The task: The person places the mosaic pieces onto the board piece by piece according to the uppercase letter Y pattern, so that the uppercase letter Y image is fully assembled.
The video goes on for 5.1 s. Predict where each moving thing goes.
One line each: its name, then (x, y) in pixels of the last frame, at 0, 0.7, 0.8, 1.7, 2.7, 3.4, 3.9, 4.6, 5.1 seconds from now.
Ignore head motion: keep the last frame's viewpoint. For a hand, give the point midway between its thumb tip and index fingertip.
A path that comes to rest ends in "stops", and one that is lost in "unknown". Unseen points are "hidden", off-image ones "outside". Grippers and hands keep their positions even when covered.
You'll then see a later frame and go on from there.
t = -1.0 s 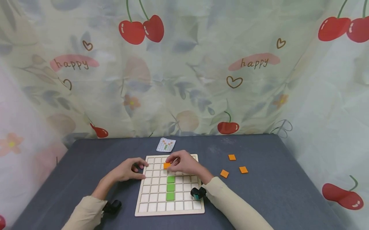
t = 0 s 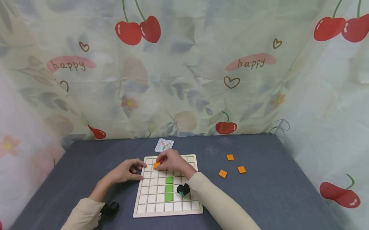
right hand: (158, 164) (157, 164) (157, 165) (165, 160) (209, 163) (219, 169) (218, 171) stops

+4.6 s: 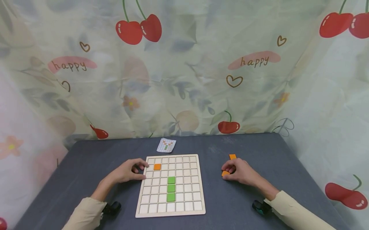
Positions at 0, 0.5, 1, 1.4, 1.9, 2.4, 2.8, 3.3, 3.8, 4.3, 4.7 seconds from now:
orange square mosaic tile: (225, 174) (226, 174) (223, 172) (219, 172) (207, 170) (193, 169) (183, 169) (173, 169) (167, 172) stops
right hand: (221, 172) (221, 173) (220, 171) (216, 171) (205, 169) (192, 168) (183, 167) (174, 168) (168, 170) (165, 171) (165, 171)

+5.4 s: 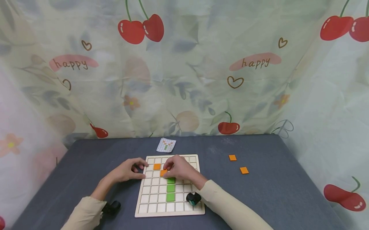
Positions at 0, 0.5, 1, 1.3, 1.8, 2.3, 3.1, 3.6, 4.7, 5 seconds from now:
orange square mosaic tile: (244, 171) (244, 171) (244, 171) (244, 171) (244, 171) (244, 171) (244, 171) (244, 171) (241, 171) (235, 171)
right hand: (164, 171) (165, 171) (171, 167) (181, 167) (199, 171) (219, 170) (240, 167) (241, 167) (238, 170) (233, 169)

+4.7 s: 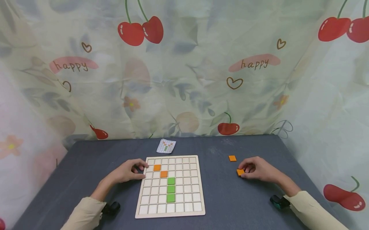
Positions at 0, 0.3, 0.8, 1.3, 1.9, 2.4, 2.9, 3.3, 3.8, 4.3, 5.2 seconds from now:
orange square mosaic tile: (240, 172) (235, 171) (220, 169) (204, 168) (188, 172) (181, 172) stops
right hand: (238, 170) (233, 170) (219, 168) (203, 167) (188, 171) (181, 171) (179, 171) (179, 171) (178, 171) (180, 171) (207, 167)

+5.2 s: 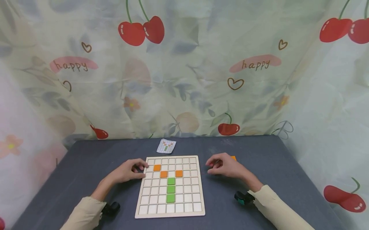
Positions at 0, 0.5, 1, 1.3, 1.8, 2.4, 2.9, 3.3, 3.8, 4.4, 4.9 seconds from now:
orange square mosaic tile: (234, 158) (234, 158) (234, 158) (234, 158) (234, 158) (233, 159) (230, 158) (224, 158) (213, 161) (199, 164) (190, 165)
right hand: (207, 167) (222, 164) (231, 159) (232, 158) (231, 157) (230, 158) (228, 158) (223, 159) (212, 161) (198, 163) (189, 164)

